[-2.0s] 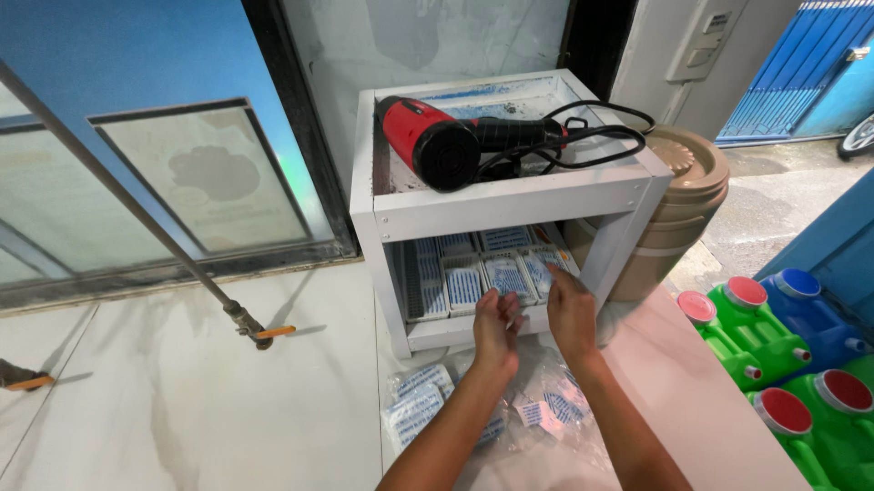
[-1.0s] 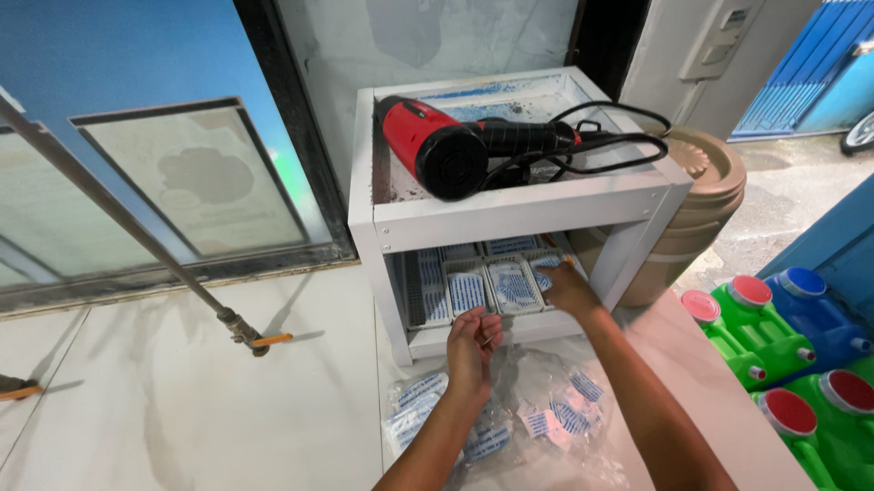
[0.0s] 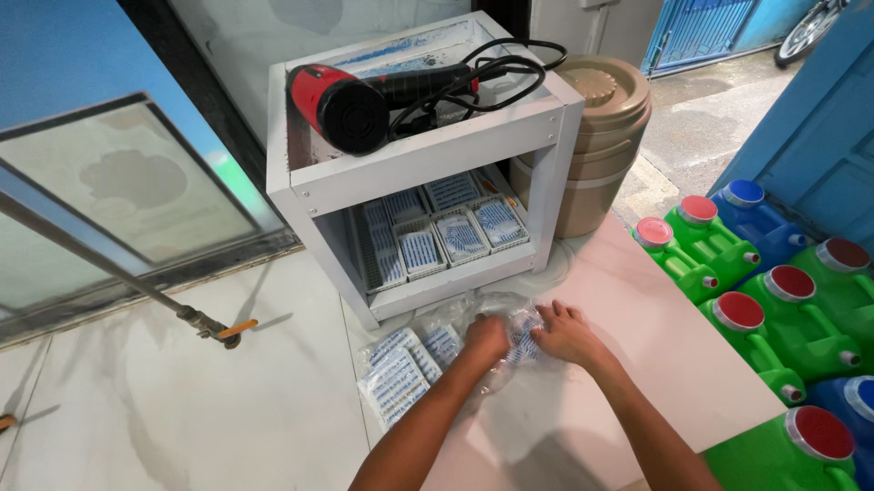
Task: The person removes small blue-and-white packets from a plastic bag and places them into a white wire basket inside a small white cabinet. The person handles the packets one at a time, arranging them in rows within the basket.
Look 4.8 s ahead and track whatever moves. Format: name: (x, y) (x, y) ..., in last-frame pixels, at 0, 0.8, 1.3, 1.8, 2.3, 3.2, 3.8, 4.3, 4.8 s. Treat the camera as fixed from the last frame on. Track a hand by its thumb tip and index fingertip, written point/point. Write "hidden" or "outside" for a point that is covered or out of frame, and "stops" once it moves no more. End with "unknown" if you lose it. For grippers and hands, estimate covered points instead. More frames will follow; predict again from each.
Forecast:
clear plastic bag: (516, 344) (538, 342) (529, 339) (527, 336) (527, 334) (525, 339) (504, 337) stops
bunch of small blue-and-white packets: (523, 342) (541, 338) (523, 342) (521, 342) (526, 336) (502, 332) (468, 269) (443, 221) (456, 215)
left hand: (501, 341)/(498, 331) (536, 315)/(517, 305) (535, 319)/(521, 302) (519, 320)/(519, 320) (522, 358)/(526, 320) (491, 335)/(499, 329) (447, 246)/(473, 232) (437, 220)/(442, 207) (442, 205)/(445, 206)
right hand: (535, 336)/(542, 308) (561, 315)/(555, 305) (553, 313)/(550, 305) (558, 314)/(549, 300) (560, 309)/(551, 297) (556, 313)/(546, 300) (505, 255)/(500, 242) (459, 233)/(455, 224) (473, 212)/(472, 201)

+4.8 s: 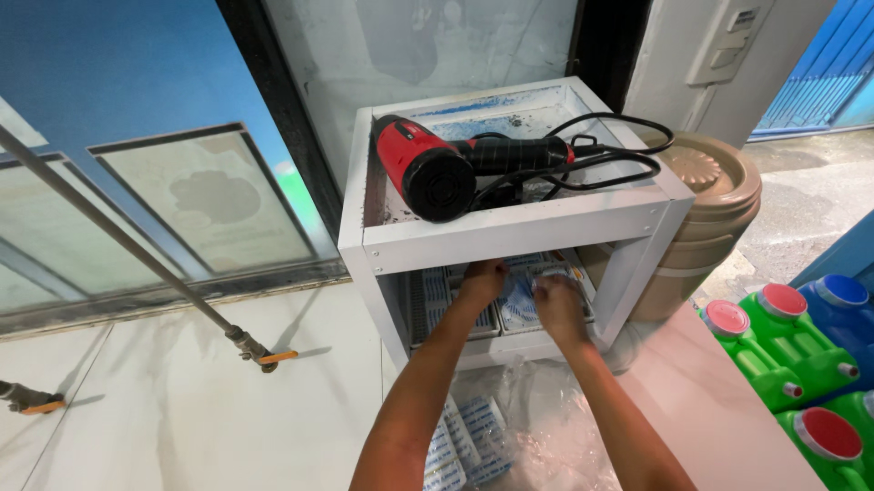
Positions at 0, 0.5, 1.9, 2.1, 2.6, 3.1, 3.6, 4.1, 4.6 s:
plastic bag of large blue-and-white packs: (464, 443) (464, 443) (436, 481) (442, 486) (465, 483) outside outside outside (472, 429)
left hand: (502, 272)/(504, 272) (482, 306)/(489, 298) (430, 439)/(418, 441) (431, 438)/(434, 436) (395, 430)/(410, 397) (421, 457)/(441, 456) (427, 443)/(417, 444) outside/(424, 470) (451, 420)/(441, 383)
right hand: (536, 290)/(537, 277) (515, 293)/(519, 290) outside/(495, 460) outside outside/(494, 468) (496, 475)/(512, 438) (500, 463)/(493, 460) (505, 456)/(490, 451) (556, 431)/(523, 398)

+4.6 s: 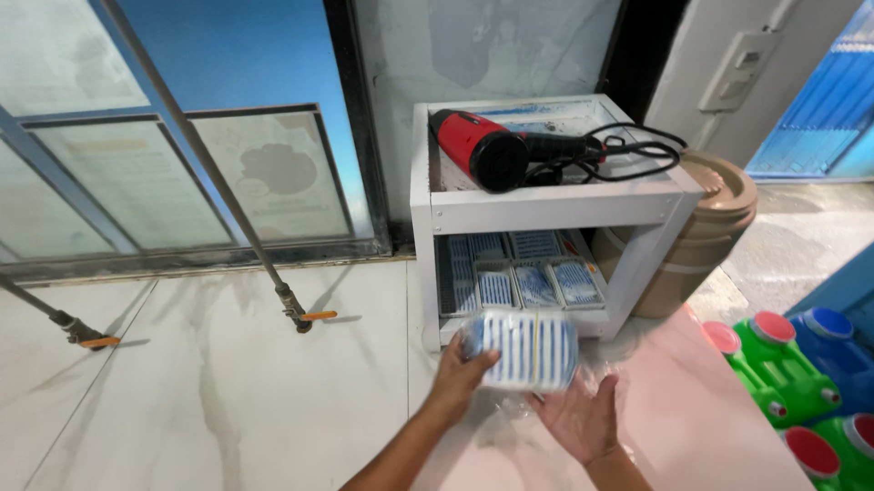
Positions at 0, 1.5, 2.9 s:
clear plastic bag: (526, 426) (606, 362) (762, 146)
left hand: (494, 355)/(484, 329) (548, 393)/(548, 388) (593, 387)/(602, 375)
right hand: (584, 370)/(555, 347) (630, 361)/(610, 338) (694, 170)/(678, 159)

